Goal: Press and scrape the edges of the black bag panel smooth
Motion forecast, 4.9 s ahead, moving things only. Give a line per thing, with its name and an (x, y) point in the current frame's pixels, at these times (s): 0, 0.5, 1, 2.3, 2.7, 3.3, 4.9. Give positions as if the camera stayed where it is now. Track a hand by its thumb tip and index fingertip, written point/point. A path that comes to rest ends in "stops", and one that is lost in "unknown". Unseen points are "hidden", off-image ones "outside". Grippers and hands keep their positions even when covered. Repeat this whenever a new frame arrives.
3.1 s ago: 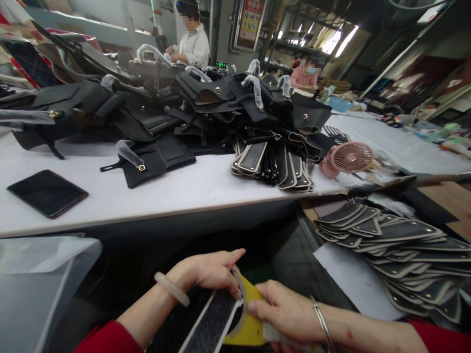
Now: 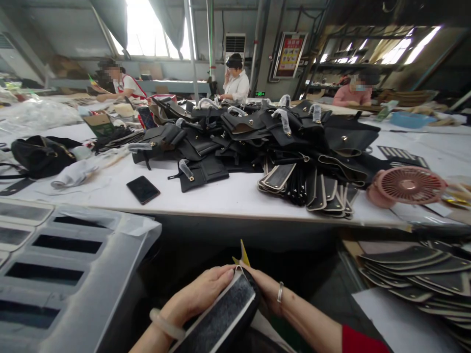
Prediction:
black bag with white-edged panel: (224, 314) (229, 306) (227, 315) (232, 301) (231, 309) (228, 321) (220, 314)
yellow scraper with white handle: (244, 258) hidden hidden (250, 259) (252, 267) (253, 283) (240, 253)
left hand: (239, 270)/(248, 275) (237, 268)/(247, 279) (237, 270)/(243, 287) (234, 271)/(235, 253) unknown

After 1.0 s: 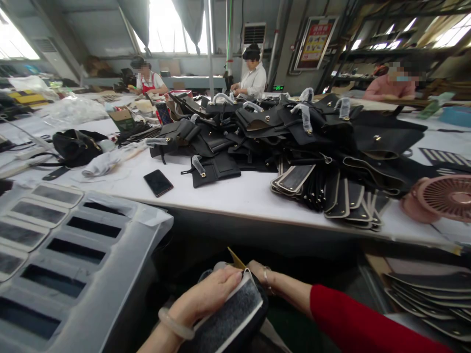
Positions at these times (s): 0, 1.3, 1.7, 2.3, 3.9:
black bag with white-edged panel: (232, 316) (238, 302) (236, 310) (233, 322) (225, 313)
yellow scraper with white handle: hidden (259, 261) (261, 270) (261, 287) (248, 254)
left hand: (244, 272)/(249, 289) (241, 272)/(244, 254) unknown

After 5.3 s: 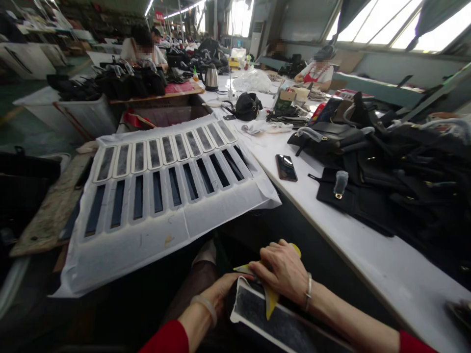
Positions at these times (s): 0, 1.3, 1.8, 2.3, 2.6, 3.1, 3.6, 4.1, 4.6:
black bag with white-edged panel: hidden hidden hidden (270, 317) (272, 318) (276, 320) (292, 331) (290, 330) (284, 331)
yellow scraper with white handle: (271, 284) (243, 267) (243, 270) (243, 269) (244, 269) (249, 272) (258, 290) (264, 300) (276, 297)
right hand: (251, 262)/(267, 271) (221, 280)/(235, 264) (219, 282)/(235, 266) (218, 276)/(233, 265) (218, 274)/(236, 264) (220, 271)/(239, 267) (228, 272)/(246, 278) (238, 270)/(253, 283) (252, 259)/(273, 286)

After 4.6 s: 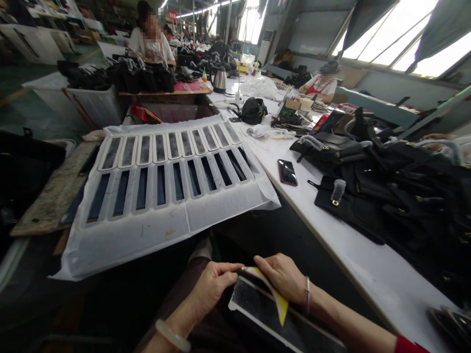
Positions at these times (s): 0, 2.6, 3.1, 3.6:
black bag with white-edged panel: (280, 322) hidden hidden (291, 318)
yellow scraper with white handle: (274, 290) (234, 327) (238, 319) (235, 319)
right hand: (253, 254)/(271, 280) (233, 305)/(207, 313) (240, 300)/(211, 304) (235, 300)/(206, 309)

